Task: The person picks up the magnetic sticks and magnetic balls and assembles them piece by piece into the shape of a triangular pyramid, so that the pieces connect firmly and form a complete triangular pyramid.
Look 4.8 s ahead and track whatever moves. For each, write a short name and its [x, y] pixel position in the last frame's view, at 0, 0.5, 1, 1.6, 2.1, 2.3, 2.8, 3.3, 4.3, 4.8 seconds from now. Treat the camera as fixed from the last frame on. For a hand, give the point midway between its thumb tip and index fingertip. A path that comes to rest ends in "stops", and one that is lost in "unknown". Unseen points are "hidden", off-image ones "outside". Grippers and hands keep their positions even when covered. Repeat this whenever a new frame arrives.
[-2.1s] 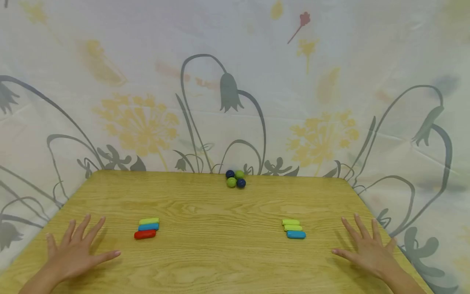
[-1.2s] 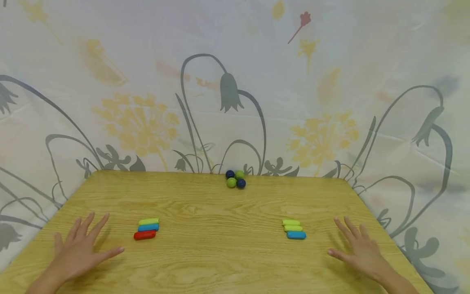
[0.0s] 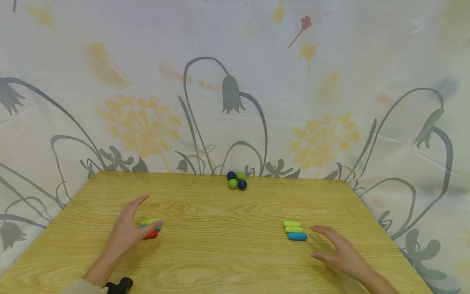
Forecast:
blue magnetic stick: [297, 236] [297, 236] [297, 236] [296, 240] [294, 243] [293, 244] [288, 245] [287, 245] [276, 242] [268, 241]
green magnetic ball: [233, 184] [233, 184] [233, 184] [233, 184] [233, 184] [233, 184] [233, 183] [233, 189] [244, 223] [251, 232]
left hand: [159, 206] [174, 201] [192, 197] [209, 191] [220, 188] [224, 186] [235, 184] [238, 192] [250, 223] [256, 232]
right hand: [311, 239] [302, 241] [300, 241] [296, 241] [295, 243] [293, 245] [289, 246] [288, 245] [277, 243] [270, 241]

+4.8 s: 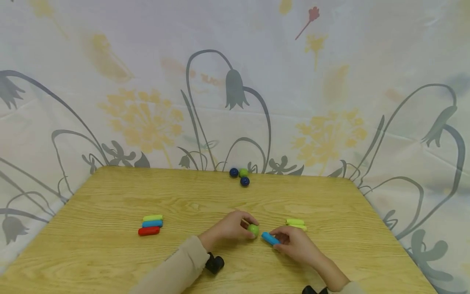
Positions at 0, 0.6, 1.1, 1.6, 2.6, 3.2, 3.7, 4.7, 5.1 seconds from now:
blue magnetic stick: [271, 239] [269, 240] [269, 241] [269, 240] [269, 240] [269, 240] [269, 240] [265, 240] [260, 239]
red magnetic stick: [149, 231] [149, 231] [149, 231] [149, 231] [148, 230] [152, 233] [177, 232] [218, 235] [229, 235]
left hand: [258, 230] [260, 230] [237, 223] [205, 224] [154, 230] [156, 233] [180, 233] [220, 235] [231, 236]
right hand: [273, 239] [271, 241] [271, 242] [271, 242] [271, 242] [272, 242] [271, 242] [267, 242] [263, 241]

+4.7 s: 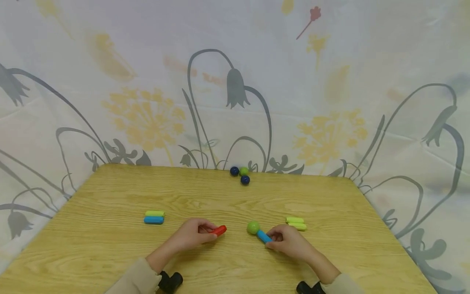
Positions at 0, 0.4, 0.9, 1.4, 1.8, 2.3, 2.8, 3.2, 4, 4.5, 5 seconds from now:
blue magnetic stick: [265, 238] [260, 237] [257, 237] [255, 235] [248, 233] [247, 236] [248, 241] [248, 240] [248, 240] [248, 237] [246, 234]
green magnetic ball: [253, 228] [250, 226] [246, 227] [240, 232] [235, 239] [233, 240] [232, 240] [232, 240] [231, 241] [231, 239] [230, 237]
red magnetic stick: [218, 232] [229, 232] [235, 234] [234, 249] [239, 258] [236, 259] [234, 260] [234, 260] [235, 260] [237, 257] [237, 255]
dark blue magnetic ball: [245, 180] [245, 180] [245, 180] [245, 180] [245, 180] [245, 180] [245, 180] [245, 180] [249, 200] [256, 212] [260, 223]
left hand: [220, 232] [231, 234] [237, 235] [237, 233] [240, 242] [237, 243] [237, 244] [236, 244] [235, 246] [237, 244] [236, 242]
right hand: [267, 240] [263, 239] [259, 240] [259, 233] [259, 222] [256, 198] [252, 182] [249, 181] [248, 200] [255, 213] [259, 223]

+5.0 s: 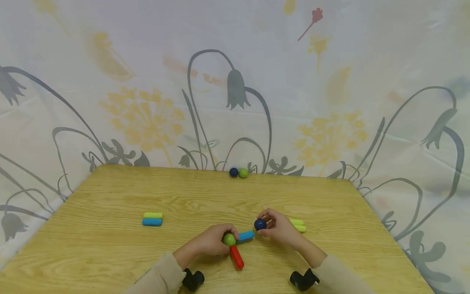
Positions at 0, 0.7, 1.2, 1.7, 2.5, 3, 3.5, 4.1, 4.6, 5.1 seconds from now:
yellow-green magnetic stick: [300, 228] [300, 228] [298, 228] [296, 229] [299, 237] [288, 245] [273, 246] [261, 247] [259, 250] [258, 250]
right hand: [259, 225] [262, 232] [278, 231] [291, 230] [295, 237] [284, 241] [271, 242] [262, 243] [265, 225] [257, 205]

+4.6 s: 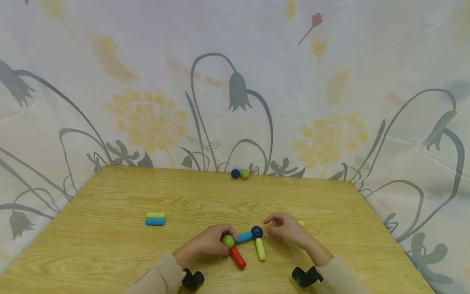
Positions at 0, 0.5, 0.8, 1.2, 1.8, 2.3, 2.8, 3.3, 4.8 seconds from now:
green magnetic ball: [245, 174] [245, 174] [245, 174] [245, 174] [246, 176] [253, 195] [261, 211] [261, 233] [259, 264]
right hand: [266, 225] [258, 206] [252, 197] [251, 187] [249, 179] [253, 195] [260, 210] [261, 231] [260, 265]

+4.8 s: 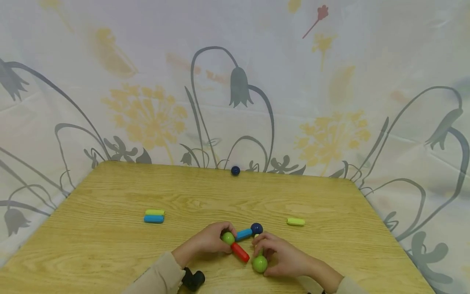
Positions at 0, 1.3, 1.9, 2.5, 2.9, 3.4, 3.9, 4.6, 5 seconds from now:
green magnetic ball: [228, 238] [227, 252] stops
dark blue magnetic ball: [256, 229] [245, 226] stops
yellow-green magnetic stick: [296, 221] [296, 221] [285, 225] [264, 239] [260, 242] stops
blue magnetic stick: [154, 219] [154, 219] [154, 219] [154, 219] [154, 219] [154, 219] [154, 219] [152, 224] [159, 229]
left hand: [237, 244] [235, 254] [234, 252] [234, 252] [233, 250] [206, 232] [167, 220] [158, 224] [166, 228]
right hand: [260, 264] [294, 220] [285, 225] [264, 238] [259, 246] [259, 251] stops

